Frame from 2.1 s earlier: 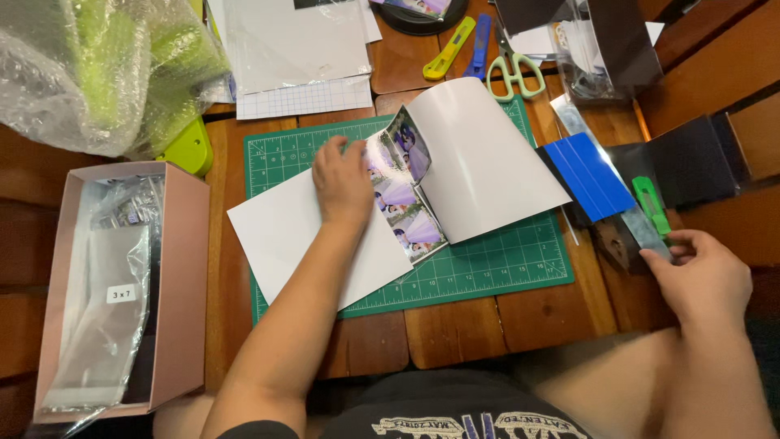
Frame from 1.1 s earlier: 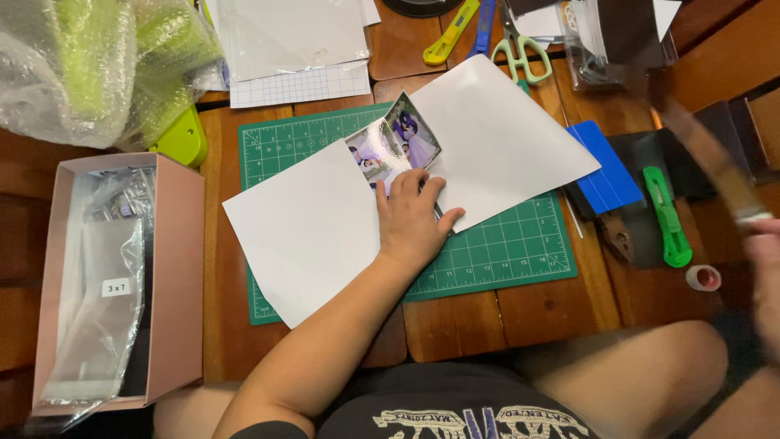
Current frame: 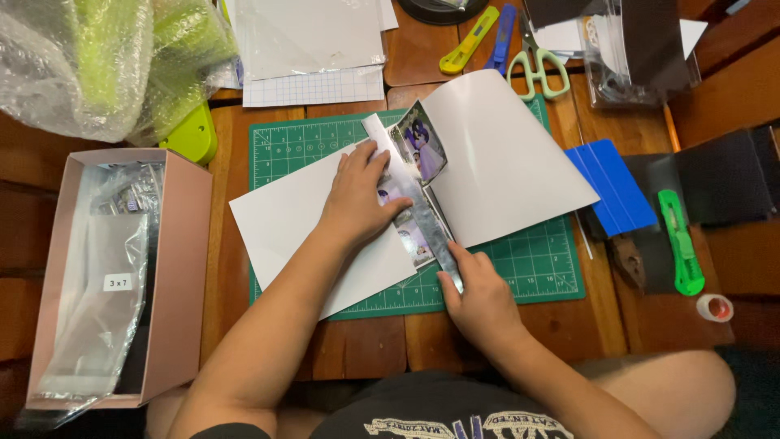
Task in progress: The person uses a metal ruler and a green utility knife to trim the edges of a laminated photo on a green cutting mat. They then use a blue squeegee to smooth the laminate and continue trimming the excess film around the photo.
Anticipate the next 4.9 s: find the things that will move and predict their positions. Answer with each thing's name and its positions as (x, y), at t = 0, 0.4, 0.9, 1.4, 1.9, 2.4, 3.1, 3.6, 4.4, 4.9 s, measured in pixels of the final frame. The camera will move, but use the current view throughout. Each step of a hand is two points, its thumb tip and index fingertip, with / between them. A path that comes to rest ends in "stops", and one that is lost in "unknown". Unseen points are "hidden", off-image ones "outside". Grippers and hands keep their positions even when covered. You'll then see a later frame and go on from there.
right hand: (442, 277)/(450, 244) (443, 297)/(451, 252) (445, 289)/(453, 253) (444, 288)/(452, 252) (445, 289)/(453, 252) (446, 292)/(452, 256) (452, 288)/(455, 257) stops

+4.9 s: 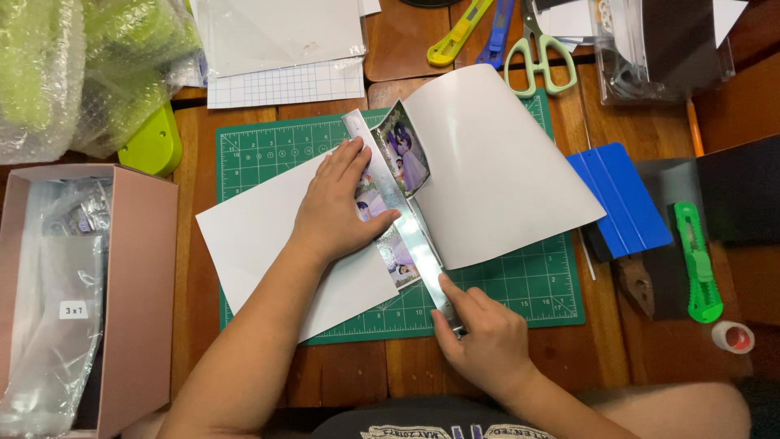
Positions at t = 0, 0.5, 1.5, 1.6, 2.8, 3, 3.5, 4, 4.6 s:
left hand: (396, 215)/(368, 147) (396, 215)/(367, 147) (406, 231)/(368, 144) (407, 231)/(368, 145) (407, 230)/(367, 145) (407, 231)/(368, 144) (408, 230)/(367, 144) (409, 229)/(367, 144) (415, 243)/(367, 140)

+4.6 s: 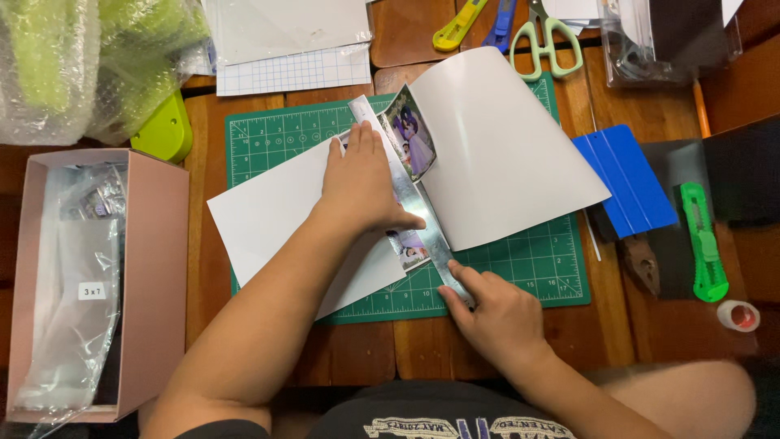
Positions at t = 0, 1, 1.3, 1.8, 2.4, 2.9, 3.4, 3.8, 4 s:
metal ruler: (411, 201) (415, 206) (416, 211) (414, 211) (413, 209) (395, 185) stops
green utility knife: (703, 241) (701, 223) (744, 218) (521, 146) (400, 134) (377, 133) (372, 136) stops
left hand: (422, 229)/(374, 127) (428, 233)/(375, 130) (427, 237)/(369, 129) (430, 239)/(367, 134) (425, 238)/(366, 134) (402, 217)/(368, 133) (399, 205)/(370, 136) (397, 203)/(372, 136) (396, 198)/(373, 136)
right hand: (444, 292)/(450, 266) (687, 249)/(715, 233) (729, 242)/(743, 246) (527, 154)/(517, 121) (414, 154)/(414, 112) (396, 149)/(391, 120) (390, 150)/(389, 123) stops

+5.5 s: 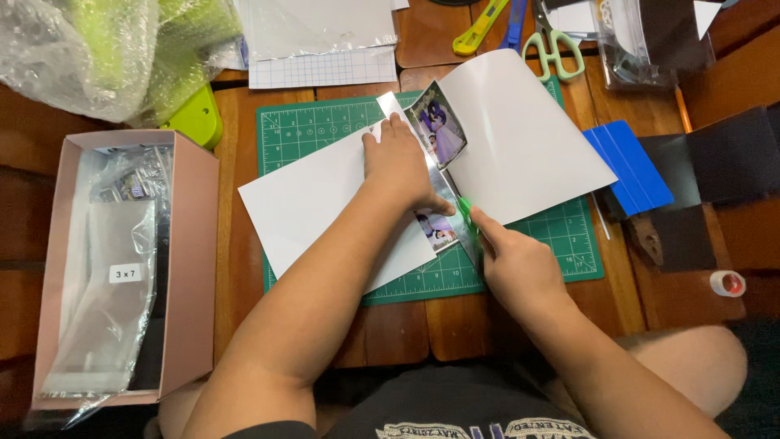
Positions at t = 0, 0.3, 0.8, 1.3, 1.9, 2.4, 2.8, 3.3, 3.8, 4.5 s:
metal ruler: (439, 188) (441, 189) (441, 190) (443, 193) (437, 185) (420, 171) (421, 172) (423, 174) (427, 178) (434, 181)
green utility knife: (472, 222) (485, 241) (493, 256) (495, 256) (439, 140) (411, 119) (411, 120) (412, 122) (421, 143) (456, 199)
left hand: (457, 216)/(403, 127) (458, 215)/(403, 126) (455, 215)/(404, 123) (455, 216)/(403, 123) (449, 216)/(402, 125) (427, 200)/(401, 125) (432, 198)/(404, 126) (426, 191)/(404, 126) (425, 189)/(402, 126) (455, 212)/(403, 126)
right hand: (487, 241)/(474, 211) (500, 265)/(485, 229) (505, 286)/(498, 248) (510, 289)/(500, 248) (453, 166)/(445, 131) (423, 137)/(417, 113) (423, 132)/(413, 113) (427, 137)/(416, 116) (431, 153)/(420, 132) (473, 217)/(462, 190)

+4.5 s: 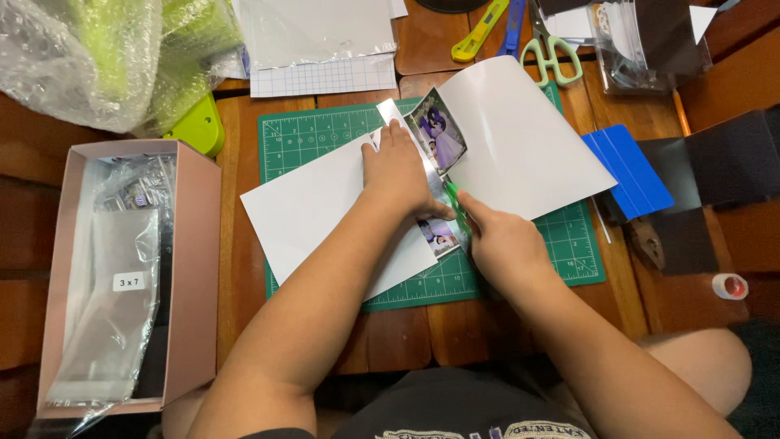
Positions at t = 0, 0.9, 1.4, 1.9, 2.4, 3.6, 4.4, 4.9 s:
metal ruler: (435, 187) (441, 197) (441, 196) (441, 198) (422, 177) (432, 192) (439, 193) (439, 195)
green utility knife: (457, 205) (489, 255) (495, 262) (492, 203) (411, 125) (421, 152) (466, 220) (485, 245)
left hand: (456, 218)/(403, 132) (458, 220)/(403, 134) (455, 220)/(403, 129) (455, 221)/(402, 127) (414, 195)/(403, 131) (430, 205)/(403, 132) (458, 219)/(402, 132) (456, 219)/(402, 132)
right hand: (474, 223)/(463, 195) (510, 285)/(493, 248) (512, 297)/(500, 254) (506, 233)/(497, 188) (424, 144)/(415, 119) (435, 159)/(422, 136) (485, 238)/(471, 208) (507, 275)/(489, 238)

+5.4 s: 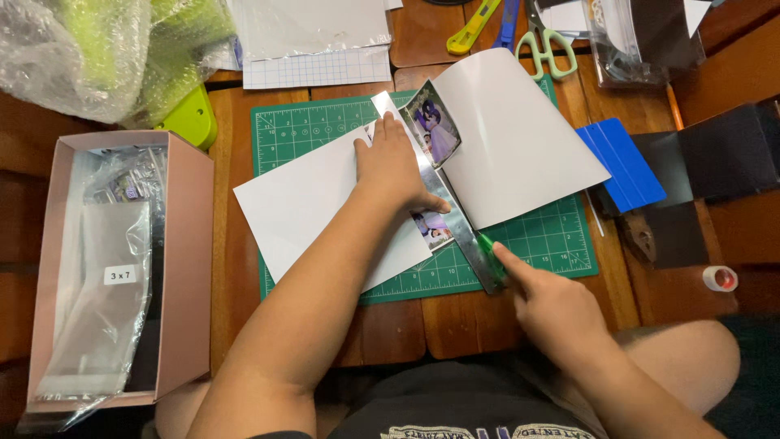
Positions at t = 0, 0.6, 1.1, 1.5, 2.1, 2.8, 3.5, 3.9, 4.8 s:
metal ruler: (438, 191) (421, 173) (420, 173) (429, 187) (435, 192) (434, 199) (411, 195) (405, 195) (392, 200)
green utility knife: (491, 252) (410, 118) (407, 122) (419, 149) (521, 244) (617, 270) (668, 293) (670, 275) (672, 199)
white sheet with photo strip: (338, 209) (338, 209) (338, 209) (338, 209) (338, 209) (340, 230) (364, 264) (362, 264) (353, 273)
left hand: (450, 215)/(396, 120) (420, 198)/(396, 125) (416, 196)/(395, 124) (429, 203)/(396, 124) (450, 214)/(396, 125) (420, 177)/(368, 122) (364, 149)/(339, 155) (350, 141)/(335, 156) (327, 213)/(309, 180)
right hand: (515, 286)/(496, 245) (425, 139)/(416, 112) (422, 136)/(411, 115) (434, 154)/(419, 129) (531, 260)/(518, 214) (615, 280)/(612, 254) (711, 270)/(648, 302) (691, 254)/(655, 283) (636, 202)/(656, 178)

